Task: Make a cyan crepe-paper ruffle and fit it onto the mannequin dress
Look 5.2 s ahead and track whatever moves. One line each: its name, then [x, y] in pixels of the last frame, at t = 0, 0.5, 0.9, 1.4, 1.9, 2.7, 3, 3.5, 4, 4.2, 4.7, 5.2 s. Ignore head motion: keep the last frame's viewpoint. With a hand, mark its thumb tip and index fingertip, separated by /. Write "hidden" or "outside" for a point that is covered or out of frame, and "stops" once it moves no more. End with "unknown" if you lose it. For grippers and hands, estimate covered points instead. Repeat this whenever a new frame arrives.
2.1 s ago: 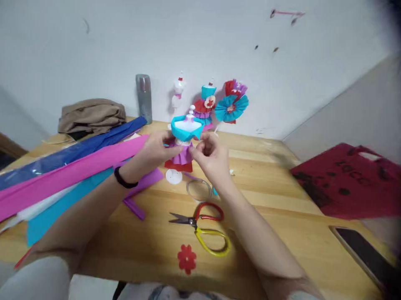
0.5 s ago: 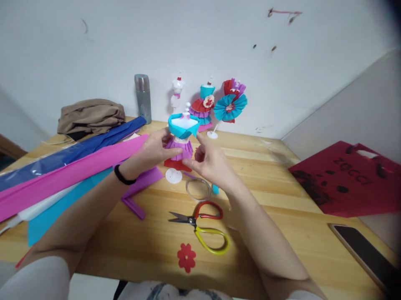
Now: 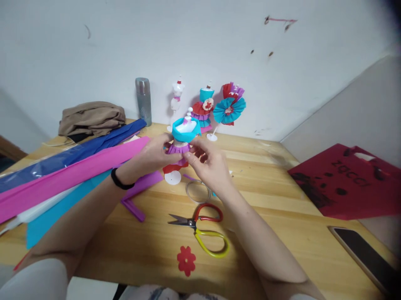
mannequin in cyan, purple and red dress: [180, 148] [178, 151] [180, 153] [182, 154] [185, 152] [184, 150] [183, 151] [178, 154] [181, 157] [182, 157] [185, 159] [195, 156]
left hand: [185, 157]/[188, 149] [178, 153]/[181, 144] [178, 157]/[177, 149] [182, 150]/[177, 148] [186, 154]/[188, 142] unknown
right hand: [184, 152]/[184, 146] [176, 157]/[179, 145] [182, 154]/[177, 147] [182, 150]/[183, 148] [181, 153]/[185, 141] [183, 158]/[181, 143] [184, 163]/[182, 140] [183, 169]/[178, 143] [191, 152]/[193, 156] [193, 152]/[195, 157] [190, 146]/[193, 151] [200, 139]/[202, 143]

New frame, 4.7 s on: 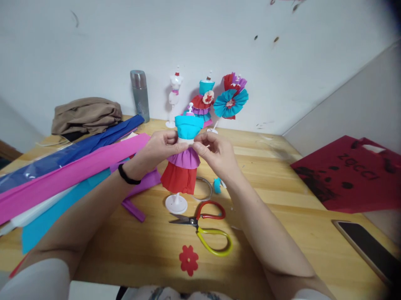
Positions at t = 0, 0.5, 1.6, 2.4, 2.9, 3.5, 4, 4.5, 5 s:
mannequin in cyan, purple and red dress: [185, 157] [195, 154] [199, 154] [203, 155] [203, 155] [203, 155] [199, 146] [191, 143] [190, 145]
left hand: [194, 147]/[190, 143] [186, 167]/[190, 155] [189, 159]/[190, 163] [196, 164]/[195, 169] [194, 163]/[193, 168] [193, 163]/[205, 160] [170, 134]/[170, 139] [143, 109]/[141, 125] [147, 142]/[139, 147]
right hand: [189, 143]/[193, 148] [201, 135]/[202, 139] [202, 135]/[208, 143] [198, 141]/[205, 140] [199, 140]/[205, 140] [198, 141]/[204, 140] [193, 139]/[201, 134] [183, 137]/[191, 131] [188, 148]/[190, 135]

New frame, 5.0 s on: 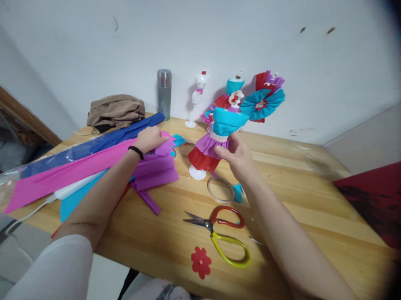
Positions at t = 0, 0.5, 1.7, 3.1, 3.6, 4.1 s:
long pink crepe-paper sheet: [94, 165] [94, 164] [96, 163] [87, 162] stops
left hand: [167, 138]/[159, 143] [158, 141]/[157, 138] [168, 144]/[166, 142] [139, 129]/[143, 125] [154, 141]/[151, 139] [147, 131]/[147, 134]
right hand: [212, 147]/[215, 134] [254, 130]/[244, 133] [229, 144]/[244, 158] [225, 150]/[239, 162] [226, 150]/[241, 162] [213, 276]/[191, 268]

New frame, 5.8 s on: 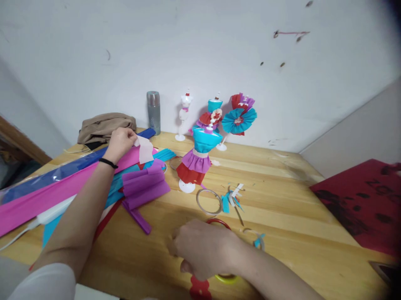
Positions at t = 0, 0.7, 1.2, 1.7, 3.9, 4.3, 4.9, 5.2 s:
small cyan crepe-paper piece: [163, 156] [163, 156] [163, 156] [163, 156] [163, 156] [163, 156] [158, 160] [149, 142]
pale pink paper scrap: [145, 149] [132, 154] stops
left hand: [133, 138]/[136, 140] [133, 139]/[139, 133] [150, 153]/[147, 153] [157, 159]/[156, 153] [137, 149]/[138, 149] [140, 144]/[136, 146] [162, 162]/[159, 147] [151, 147]/[153, 141]

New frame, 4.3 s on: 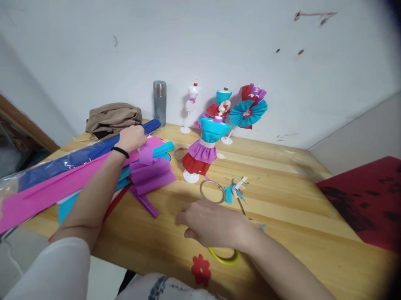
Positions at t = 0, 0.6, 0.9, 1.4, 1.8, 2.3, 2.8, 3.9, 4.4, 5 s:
small cyan crepe-paper piece: [163, 149] [164, 148] [156, 130] [125, 106] [213, 152] [231, 172] hidden [229, 189] [245, 185] [250, 181]
left hand: [146, 134]/[142, 136] [167, 152]/[164, 138] [157, 138]/[158, 131] [145, 114]/[143, 111] [215, 169]/[206, 156] [215, 166]/[214, 163] [201, 155]/[194, 150] [219, 178]/[211, 173] [217, 168]/[217, 160] [205, 153]/[204, 149]
right hand: [190, 234]/[187, 232] [186, 235]/[184, 232] [185, 231]/[185, 230] [180, 204]/[181, 212] [202, 166]/[212, 170] [219, 166]/[224, 168] [214, 179]/[213, 171] [222, 174]/[226, 174] [247, 169]/[251, 169] [263, 163]/[264, 162]

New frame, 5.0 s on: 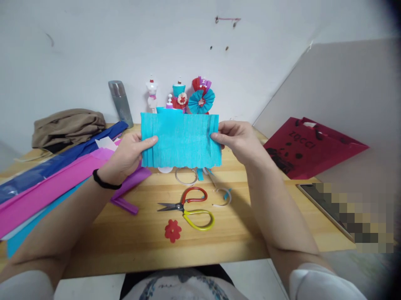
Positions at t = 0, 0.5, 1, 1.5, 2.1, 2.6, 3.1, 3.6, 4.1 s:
small cyan crepe-paper piece: [180, 140] [179, 134] [180, 135] [177, 130] [175, 130] [176, 139] [174, 142] [174, 144] [174, 147]
left hand: [163, 138]/[164, 136] [150, 130]/[148, 135] [150, 134]/[148, 134] [143, 127]/[143, 122] [135, 125]/[137, 119] [133, 130]/[133, 124] [137, 126]/[137, 133] [146, 140]/[146, 131] [146, 143]/[142, 138]
right hand: [209, 136]/[211, 136] [209, 131]/[217, 128] [211, 130]/[216, 129] [215, 130]/[217, 126] [214, 131]/[219, 127] [219, 133]/[221, 127] [211, 132]/[218, 131] [207, 139]/[208, 130] [203, 143]/[208, 143]

